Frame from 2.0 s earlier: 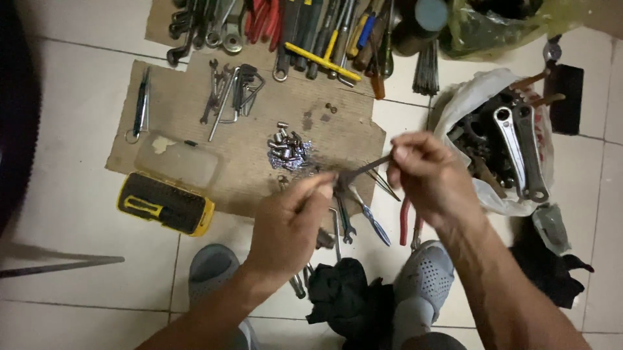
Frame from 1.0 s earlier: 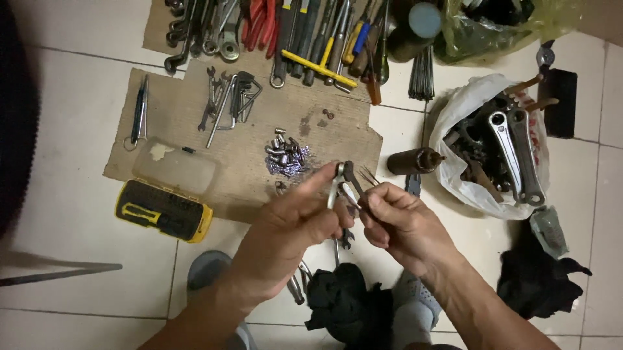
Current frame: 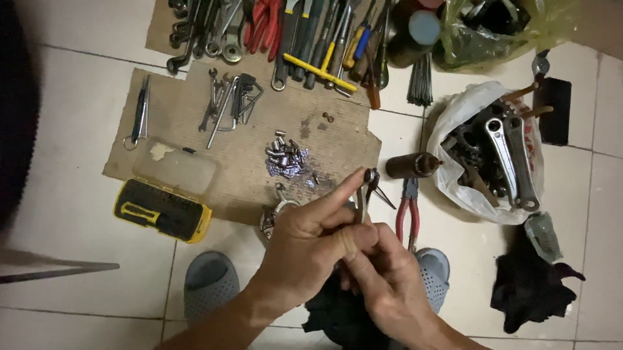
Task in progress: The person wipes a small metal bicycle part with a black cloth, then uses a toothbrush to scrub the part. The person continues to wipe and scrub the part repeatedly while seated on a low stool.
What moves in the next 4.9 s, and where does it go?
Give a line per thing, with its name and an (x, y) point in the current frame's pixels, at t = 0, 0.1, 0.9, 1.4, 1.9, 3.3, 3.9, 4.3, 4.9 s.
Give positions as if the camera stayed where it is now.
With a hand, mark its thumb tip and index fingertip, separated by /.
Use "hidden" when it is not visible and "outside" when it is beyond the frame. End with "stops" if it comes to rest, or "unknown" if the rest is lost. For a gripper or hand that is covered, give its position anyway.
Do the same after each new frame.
dark open-end wrench: (369, 197) (369, 196) (383, 199) (372, 210) (354, 212) (368, 190) (340, 215) hidden hidden
silver brake caliper arm with pad: (359, 209) (358, 208) (334, 223) (333, 215) (297, 228) (308, 251) (303, 241) (318, 223) (333, 221)
left hand: (370, 232)/(360, 166) (370, 230)/(360, 163) (330, 212)/(347, 183) (327, 213)/(343, 208) (304, 195)/(322, 187) (323, 218)/(344, 217) (310, 206)/(327, 196) (317, 208)/(331, 187) (329, 222)/(338, 198)
right hand: (346, 252)/(344, 252) (347, 256)/(345, 254) (390, 212)/(388, 208) (355, 217)/(356, 197) (377, 254)/(372, 244) (387, 167)/(384, 146) (367, 240)/(344, 234) (365, 206)/(360, 209) (346, 214)/(348, 211)

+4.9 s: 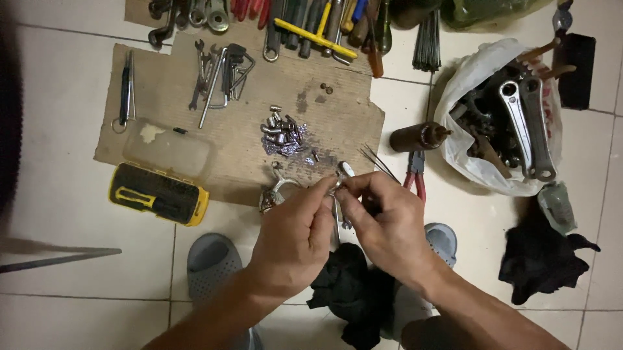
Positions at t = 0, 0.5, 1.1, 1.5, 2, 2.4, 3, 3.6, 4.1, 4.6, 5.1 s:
silver brake caliper arm with pad: (329, 202) (329, 201) (328, 213) (324, 219) (324, 222) (326, 223) (324, 223) (307, 226) (324, 233) (347, 257) (339, 244)
black cloth: (349, 294) (349, 294) (349, 294) (349, 294) (349, 294) (349, 294) (349, 294) (347, 292) (377, 259) (400, 227) (378, 249)
left hand: (324, 204)/(334, 178) (323, 200)/(339, 177) (319, 194)/(337, 177) (319, 195)/(336, 180) (322, 195)/(340, 180) (320, 195)/(339, 180) (321, 196)/(340, 183) (317, 192)/(339, 182) (331, 200)/(350, 195) (367, 224)/(358, 241) (350, 207)/(369, 204)
right hand: (342, 195)/(344, 191) (344, 196)/(350, 191) (346, 194)/(348, 189) (344, 196)/(347, 191) (342, 198)/(345, 195) (347, 198)/(349, 195) (349, 196)/(350, 196) (346, 283)/(347, 256) (420, 268)/(415, 256) (408, 210)/(404, 217) (404, 277)/(408, 262)

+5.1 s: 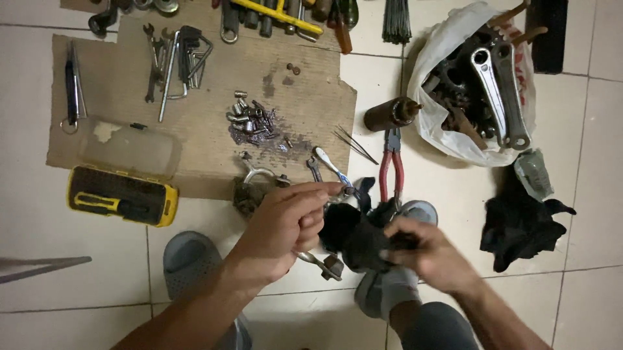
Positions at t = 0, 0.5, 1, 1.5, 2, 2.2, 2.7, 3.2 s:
dark open-end wrench: hidden (428, 188) (411, 184) (394, 186) (394, 186) (393, 186) (389, 183) (362, 199)
silver brake caliper arm with pad: (311, 233) (314, 230) (312, 231) (317, 242) (313, 244) (312, 245) (313, 239) (305, 217)
left hand: (320, 194)/(341, 189) (325, 196)/(347, 187) (322, 194)/(342, 185) (335, 205)/(357, 203) (333, 208)/(355, 210) (334, 211)/(356, 214) (329, 206)/(351, 204) (309, 182)/(326, 167)
right hand: (385, 258)/(387, 244) (436, 185)/(407, 182) (432, 173)/(430, 168) (407, 163)/(398, 159) (403, 163)/(394, 158) (399, 163)/(392, 159) (398, 162)/(395, 160) (370, 206)/(364, 193)

